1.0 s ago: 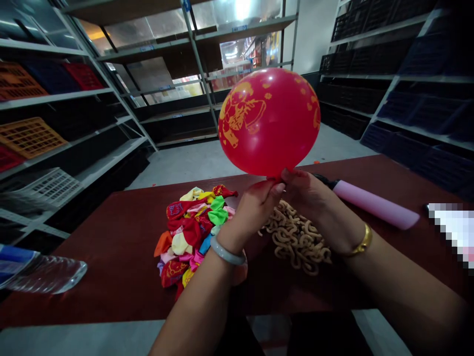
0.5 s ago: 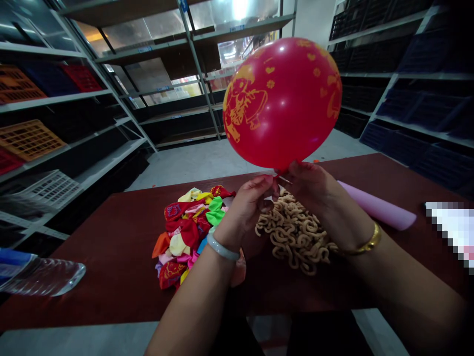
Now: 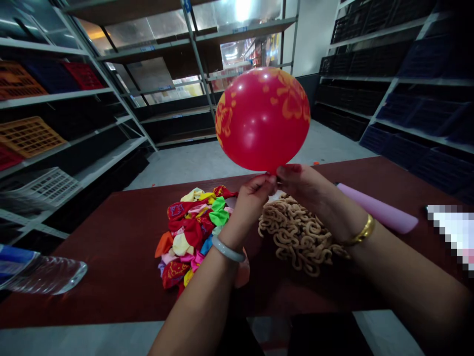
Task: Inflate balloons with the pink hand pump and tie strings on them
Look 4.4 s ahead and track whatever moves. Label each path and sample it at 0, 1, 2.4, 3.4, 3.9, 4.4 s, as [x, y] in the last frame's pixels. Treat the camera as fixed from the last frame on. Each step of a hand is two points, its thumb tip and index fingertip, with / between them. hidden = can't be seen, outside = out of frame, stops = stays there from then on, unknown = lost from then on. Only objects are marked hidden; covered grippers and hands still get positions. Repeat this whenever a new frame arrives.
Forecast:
red balloon with gold print: [263, 120] [198, 143] [254, 164] [232, 125] [228, 147] [262, 144]
piece of tan string: hidden [313, 178] [255, 164] [237, 171] [245, 172] [254, 185]
left hand: [276, 177]/[275, 193] [229, 167]/[229, 172] [257, 178]/[251, 184] [239, 169]/[233, 177] [237, 166]/[238, 178] [255, 173]/[260, 180]
right hand: [276, 170]/[272, 177] [314, 160]/[321, 166] [234, 152]/[235, 152] [232, 179]/[226, 184] [251, 176]/[253, 179] [259, 188]/[251, 185]

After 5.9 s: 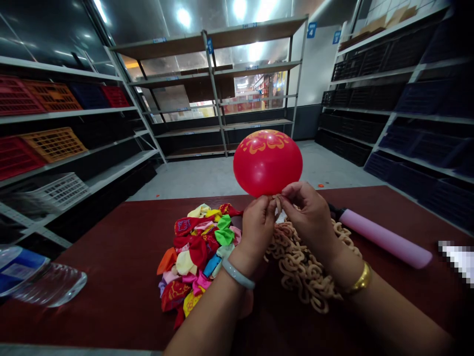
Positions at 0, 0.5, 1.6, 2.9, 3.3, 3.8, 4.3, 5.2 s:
red balloon with gold print: [267, 163] [268, 160] [273, 165] [263, 169] [269, 163] [277, 180] [273, 163] [228, 186]
piece of tan string: [278, 203] [277, 201] [276, 200] [273, 201] [282, 202] [302, 197] [273, 204] hidden
left hand: [276, 202]/[276, 212] [274, 200]/[278, 210] [274, 198]/[278, 206] [269, 198]/[271, 208] [277, 204]/[278, 213] [294, 215]/[293, 225] [274, 207]/[274, 209] [201, 187]/[198, 184]
right hand: [281, 200]/[284, 196] [282, 199]/[285, 196] [287, 195]/[284, 196] [278, 195]/[276, 198] [289, 191]/[289, 193] [309, 178]/[309, 182] [268, 197]/[270, 207] [237, 228]/[233, 214]

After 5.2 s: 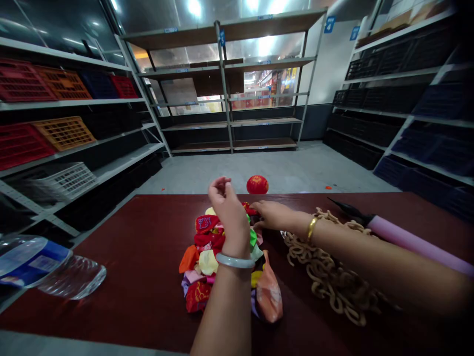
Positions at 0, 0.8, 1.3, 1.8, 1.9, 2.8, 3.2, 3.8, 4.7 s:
red balloon with gold print: [250, 210] [273, 188] [270, 191] [266, 194] [259, 191] [257, 194] [256, 194] [262, 194] [269, 194]
pink hand pump: [407, 240] [407, 240] [407, 240] [387, 207] [361, 198] [326, 208] [326, 208] [327, 210] [330, 211]
left hand: [229, 183]/[225, 179] [264, 184]/[291, 201] [286, 192]/[294, 190] [261, 188]/[266, 191] [253, 186]/[260, 190] [264, 184]/[268, 189] [266, 184]/[268, 189] [273, 184]/[278, 181] [290, 189]/[290, 182]
right hand: [257, 227]/[252, 212] [274, 186]/[271, 183] [325, 219]/[323, 196] [377, 215]/[382, 204] [354, 206]/[355, 188] [325, 216]/[321, 196] [326, 217]/[321, 197] stops

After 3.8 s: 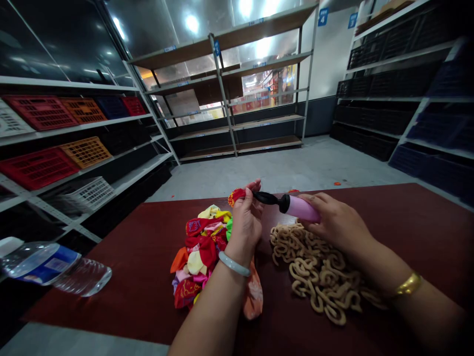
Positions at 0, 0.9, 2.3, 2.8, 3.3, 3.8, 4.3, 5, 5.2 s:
red balloon with gold print: [236, 197] [240, 197] [183, 200] [216, 203] [173, 207] [213, 207] [178, 207] [154, 208] [170, 210]
pink hand pump: [306, 209] [308, 209] [303, 219] [293, 227] [306, 219] [298, 224] [314, 217] [304, 206] [299, 203]
left hand: [248, 187]/[254, 183] [262, 190]/[265, 183] [201, 184]/[211, 202] [241, 191]/[251, 208] [199, 187]/[209, 204] [242, 193]/[255, 210] [208, 187]/[219, 202] [194, 187]/[205, 201] [206, 188]/[218, 202]
right hand: [307, 217]/[299, 196] [306, 218]/[298, 195] [304, 225]/[299, 205] [290, 233]/[290, 216] [306, 223]/[301, 206] [292, 227]/[292, 211] [303, 220]/[303, 202] [296, 210]/[297, 194] [291, 206]/[292, 193]

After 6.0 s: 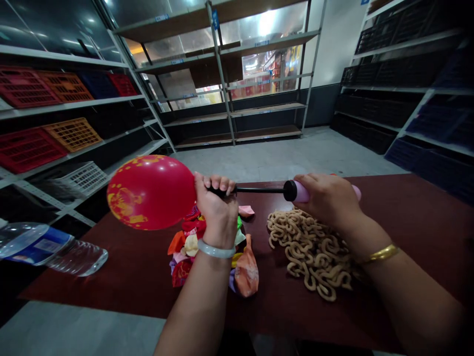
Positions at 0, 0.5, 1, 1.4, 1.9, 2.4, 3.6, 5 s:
red balloon with gold print: [152, 192] [178, 185] [184, 191] [181, 185] [163, 192] [164, 188] [126, 201] [192, 193]
pink hand pump: [308, 192] [295, 199] [302, 199] [290, 201] [291, 201] [290, 200] [306, 194] [292, 206]
left hand: [198, 171]/[208, 187] [223, 172]/[233, 189] [221, 177]/[231, 191] [220, 173]/[233, 189] [208, 174]/[226, 189] [210, 173]/[226, 190] [187, 171]/[204, 187] [240, 183]/[251, 196]
right hand: [295, 197]/[295, 181] [283, 205]/[284, 189] [290, 202]/[290, 186] [283, 205]/[282, 187] [286, 205]/[287, 187] [284, 204]/[284, 189] [296, 197]/[296, 183] [283, 209]/[283, 197]

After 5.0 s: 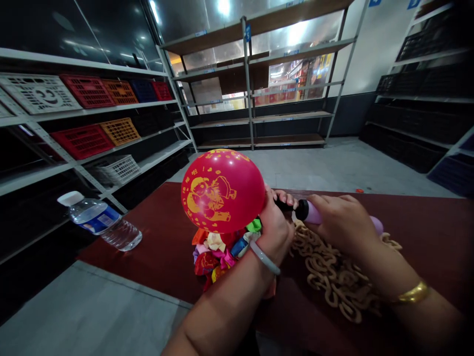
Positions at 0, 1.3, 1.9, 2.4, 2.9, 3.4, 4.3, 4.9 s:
red balloon with gold print: [223, 190] [191, 181] [216, 186] [221, 180] [222, 170] [247, 155] [337, 148] [349, 140]
pink hand pump: [320, 215] [328, 208] [320, 214] [322, 217] [384, 204] [398, 217] outside outside
left hand: [267, 186]/[278, 199] [241, 173]/[248, 189] [263, 181]/[271, 197] [266, 183]/[273, 195] [259, 174]/[266, 175] [288, 181]/[288, 198] [338, 208]/[332, 226] [336, 216]/[333, 222]
right hand: [308, 217]/[309, 205] [316, 213]/[312, 197] [303, 217]/[308, 202] [299, 219]/[292, 201] [362, 205]/[361, 193] [377, 208]/[389, 203] [329, 194]/[323, 208] [337, 190]/[332, 195]

